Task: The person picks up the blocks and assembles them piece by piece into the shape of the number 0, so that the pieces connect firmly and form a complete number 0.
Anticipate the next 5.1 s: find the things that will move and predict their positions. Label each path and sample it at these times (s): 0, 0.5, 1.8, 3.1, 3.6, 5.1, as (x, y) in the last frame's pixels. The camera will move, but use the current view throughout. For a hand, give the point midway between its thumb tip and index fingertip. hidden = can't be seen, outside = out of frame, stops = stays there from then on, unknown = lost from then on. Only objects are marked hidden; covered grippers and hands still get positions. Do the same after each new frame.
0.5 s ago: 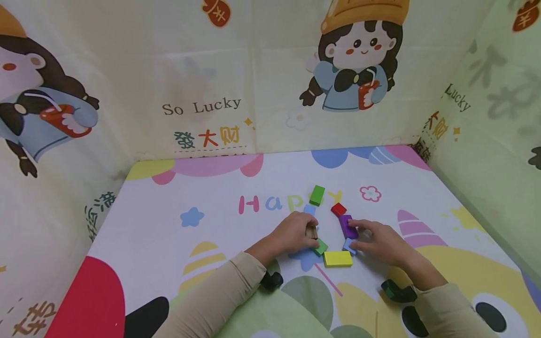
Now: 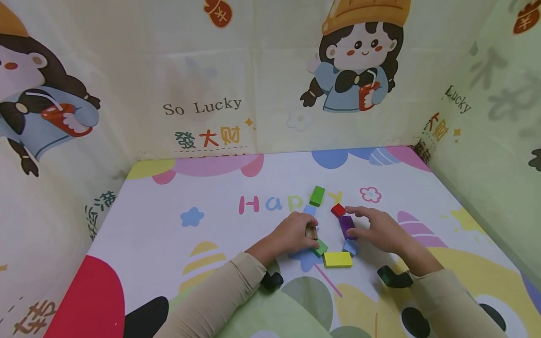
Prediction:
right hand: (347, 223) (336, 205) (320, 193) (318, 197) (320, 199) (322, 203)

